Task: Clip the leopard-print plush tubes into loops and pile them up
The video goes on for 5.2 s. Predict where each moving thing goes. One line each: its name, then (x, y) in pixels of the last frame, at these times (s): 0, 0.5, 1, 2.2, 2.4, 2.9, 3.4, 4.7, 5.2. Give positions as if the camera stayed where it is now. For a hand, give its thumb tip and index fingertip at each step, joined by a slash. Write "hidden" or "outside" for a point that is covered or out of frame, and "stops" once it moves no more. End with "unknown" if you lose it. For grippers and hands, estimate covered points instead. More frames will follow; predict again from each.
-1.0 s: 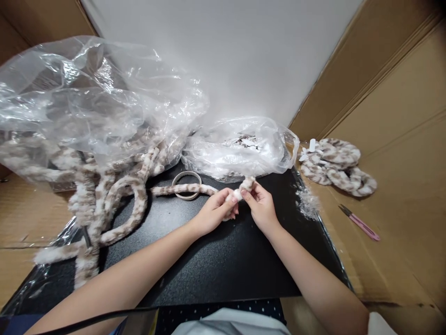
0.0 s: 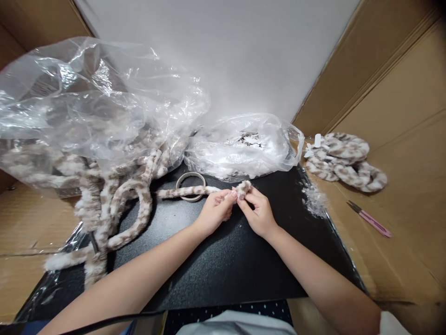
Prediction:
leopard-print plush tube: (209, 191) (210, 191) (211, 191) (210, 190) (209, 190) (210, 191) (209, 192) (217, 194) (240, 156)
left hand: (239, 193)/(232, 204) (241, 197)/(233, 210) (237, 196)/(230, 210) (238, 197)/(235, 209) (237, 196)/(236, 208) (239, 198)/(236, 212) (237, 196)/(235, 208) (250, 192)/(242, 204) (244, 156)/(229, 173)
right hand: (237, 199)/(232, 203) (240, 198)/(241, 205) (238, 204)/(237, 215) (239, 202)/(230, 196) (237, 205)/(233, 193) (236, 203)/(236, 205) (237, 203)/(230, 202) (268, 176)/(266, 176) (321, 113)/(326, 118)

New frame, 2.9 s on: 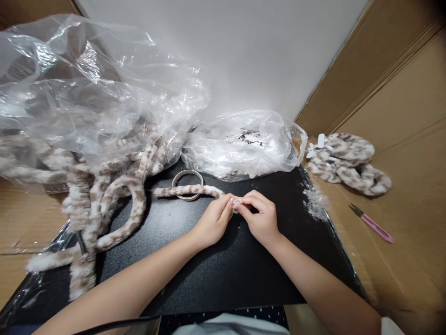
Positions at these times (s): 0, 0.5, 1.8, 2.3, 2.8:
leopard-print plush tube: (207, 191) (207, 191) (214, 195) (241, 155) (199, 118)
left hand: (237, 199)/(234, 213) (236, 196)/(233, 209) (249, 193)/(240, 205) (245, 155)/(228, 173) (197, 109)/(185, 132)
right hand: (235, 204)/(234, 206) (235, 204)/(229, 203) (270, 177)/(268, 177) (331, 110)/(335, 116) (274, 169)/(275, 157)

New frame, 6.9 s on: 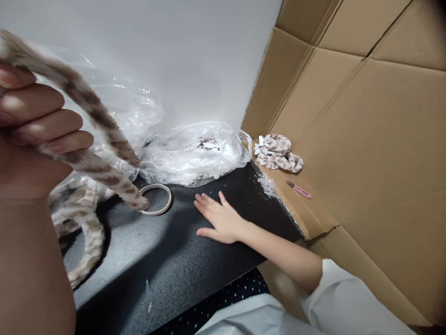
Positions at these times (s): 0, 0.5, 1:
right hand: (195, 233)/(193, 202) (235, 192)/(233, 175) (293, 155)/(269, 153)

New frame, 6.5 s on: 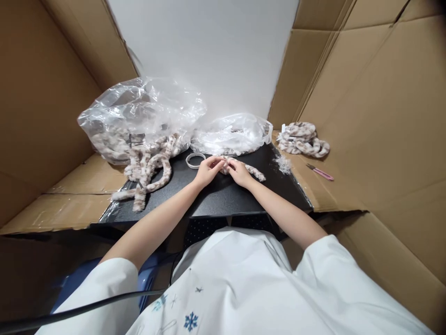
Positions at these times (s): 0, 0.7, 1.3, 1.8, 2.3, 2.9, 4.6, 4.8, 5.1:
leopard-print plush tube: (231, 162) (230, 159) (231, 158) (226, 162) (215, 167) (209, 165) hidden (208, 163) (208, 162)
small white tag: hidden hidden hidden hidden (239, 129) (252, 154) (275, 155) (251, 163) (246, 166)
left hand: (226, 162)/(225, 163) (222, 167)/(224, 167) (227, 167)/(227, 176) (214, 154)/(215, 173) (249, 179)/(253, 169) (242, 161)/(237, 168) unknown
right hand: (223, 165)/(222, 169) (221, 178)/(224, 180) (226, 165)/(225, 162) (238, 144)/(233, 143) (238, 129)/(237, 130) (248, 152)/(251, 150) (275, 141)/(267, 145) (250, 156)/(243, 157) (242, 166)/(243, 156)

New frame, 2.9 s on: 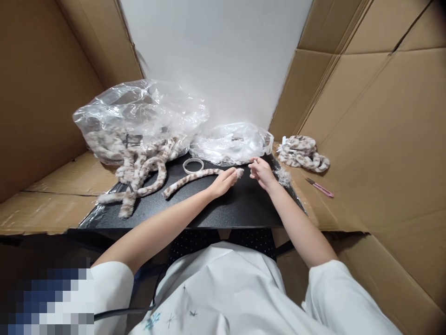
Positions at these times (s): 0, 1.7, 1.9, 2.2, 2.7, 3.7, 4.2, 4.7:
small white tag: (252, 164) (275, 167) (250, 174) (245, 176) (239, 177) stops
right hand: (247, 162)/(251, 160) (276, 153)/(267, 156) (250, 166)/(242, 167) (240, 176)/(243, 165) (237, 178)/(238, 171) (234, 180)/(235, 173) (241, 168)/(240, 170) (262, 165)/(261, 162)

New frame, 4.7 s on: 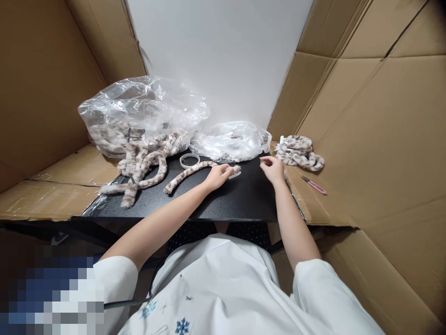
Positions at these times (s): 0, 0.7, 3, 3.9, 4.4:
thin roll of white tape: (190, 161) (190, 161) (186, 159) (235, 165) (235, 166)
right hand: (259, 163)/(259, 160) (237, 172)/(238, 166) (189, 168)/(189, 167) (244, 162)/(242, 162) (242, 165)/(243, 157)

